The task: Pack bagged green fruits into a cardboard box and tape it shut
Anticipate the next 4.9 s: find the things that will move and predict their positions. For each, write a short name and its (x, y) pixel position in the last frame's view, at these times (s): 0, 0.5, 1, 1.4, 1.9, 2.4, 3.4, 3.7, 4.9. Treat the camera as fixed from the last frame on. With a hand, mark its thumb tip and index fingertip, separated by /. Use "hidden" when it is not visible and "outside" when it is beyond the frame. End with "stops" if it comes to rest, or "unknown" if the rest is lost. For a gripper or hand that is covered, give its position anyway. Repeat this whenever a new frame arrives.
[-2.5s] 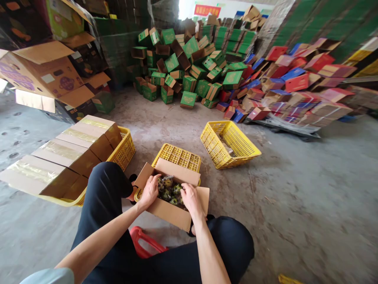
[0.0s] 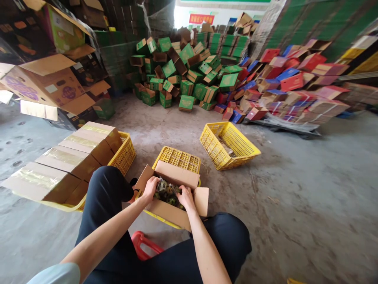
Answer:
green fruit in spotted plastic bag: (168, 190) (169, 191) (181, 192) (180, 195) (179, 195) (179, 194) (182, 197) (176, 196) (182, 204)
left hand: (159, 180)/(159, 183) (159, 181)/(159, 183) (173, 181)/(174, 182) (162, 192)/(161, 189) (167, 187)/(165, 186) (171, 183)/(170, 182) (174, 194)/(176, 184) (168, 195)/(171, 187) (164, 196)/(170, 182)
right hand: (177, 194)/(178, 189) (178, 191)/(177, 190) (193, 190)/(193, 192) (190, 186)/(189, 189) (188, 187)/(187, 187) (188, 187)/(187, 186) (191, 182)/(182, 184) (174, 200)/(173, 195) (183, 194)/(179, 188)

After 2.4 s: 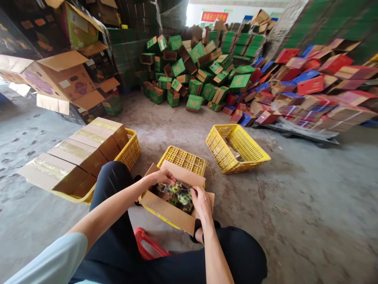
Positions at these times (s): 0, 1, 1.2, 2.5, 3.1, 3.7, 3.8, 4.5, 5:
green fruit in spotted plastic bag: (183, 196) (186, 199) (179, 197) (185, 206) (183, 209) (192, 198) (190, 196) (182, 191) (185, 193)
left hand: (175, 184)/(174, 182) (177, 195)/(180, 185) (171, 196)/(175, 187) (168, 196)/(175, 183) (180, 229)/(175, 218) (181, 202)/(187, 187) (181, 198)/(185, 188) (175, 185)/(175, 187) (179, 186)/(174, 188)
right hand: (192, 189)/(191, 188) (196, 184)/(186, 186) (178, 201)/(176, 196) (187, 196)/(182, 190) (185, 204)/(181, 200) (191, 202)/(197, 185) (189, 200)/(199, 182) (191, 188)/(187, 185) (196, 189)/(195, 184)

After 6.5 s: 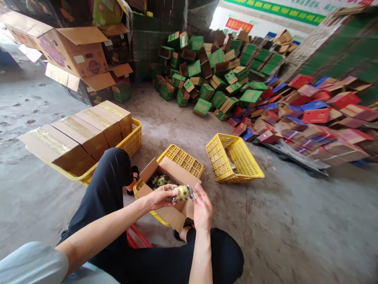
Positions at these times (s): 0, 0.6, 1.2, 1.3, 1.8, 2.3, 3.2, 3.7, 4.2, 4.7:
left hand: (179, 193)/(179, 189) (177, 186)/(179, 187) (177, 183)/(178, 185) (177, 182)/(177, 183) (181, 188)/(180, 184) (181, 192)/(176, 180) (178, 186)/(175, 186) (177, 186)/(174, 178) (176, 188)/(174, 183) (176, 186)/(176, 179)
right hand: (198, 195)/(196, 188) (193, 193)/(191, 193) (195, 192)/(193, 193) (196, 192)/(193, 193) (198, 190)/(189, 187) (187, 196)/(191, 186) (186, 193)/(183, 187) (184, 196)/(184, 188) (190, 192)/(189, 184) (184, 197)/(187, 186)

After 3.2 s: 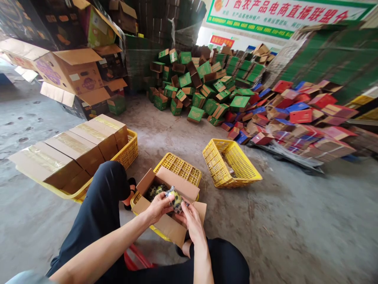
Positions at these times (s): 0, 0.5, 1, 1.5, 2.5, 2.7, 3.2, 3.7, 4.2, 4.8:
left hand: (175, 196)/(172, 196) (173, 196)/(171, 188) (172, 197)/(171, 192) (172, 195)/(172, 188) (173, 196)/(174, 196) (174, 197)/(173, 196) (177, 202)/(174, 189) (176, 198)/(177, 198) (178, 203)/(177, 194) (176, 200)/(171, 184)
right hand: (183, 202)/(180, 196) (181, 205)/(181, 197) (187, 201)/(186, 192) (181, 207)/(184, 195) (185, 205)/(182, 202) (186, 206)/(182, 205) (184, 203)/(184, 193) (183, 206)/(184, 195) (191, 199)/(183, 196) (184, 207)/(191, 191)

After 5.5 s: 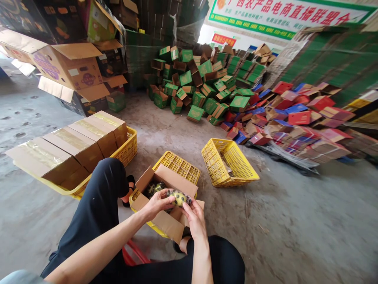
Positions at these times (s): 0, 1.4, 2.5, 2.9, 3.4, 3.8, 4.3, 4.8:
left hand: (175, 197)/(176, 191) (175, 201)/(174, 187) (177, 203)/(176, 194) (177, 201)/(175, 195) (177, 201)/(176, 193) (177, 198)/(177, 191) (174, 193)/(175, 197) (174, 193)/(180, 203)

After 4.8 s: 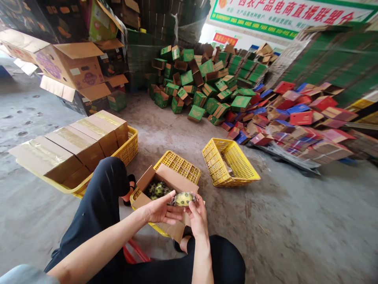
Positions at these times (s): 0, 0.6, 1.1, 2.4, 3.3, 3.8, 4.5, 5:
green fruit in spotted plastic bag: (184, 199) (181, 199) (181, 201) (178, 208) hidden hidden hidden hidden
green fruit in spotted plastic bag: hidden hidden hidden (167, 196) (182, 194) (176, 201) (180, 200) (181, 198)
left hand: (175, 192)/(181, 203) (178, 197)/(179, 199) (178, 200)/(181, 199) (170, 193)/(170, 188) (181, 202)/(181, 200) (177, 189)/(178, 194) (176, 185)/(178, 191) (177, 196)/(179, 193)
right hand: (190, 200)/(192, 193) (192, 196)/(186, 200) (193, 198)/(189, 199) (181, 208)/(177, 212) (186, 199)/(187, 190) (185, 201)/(183, 193) (194, 197)/(191, 198) (189, 199)/(187, 202)

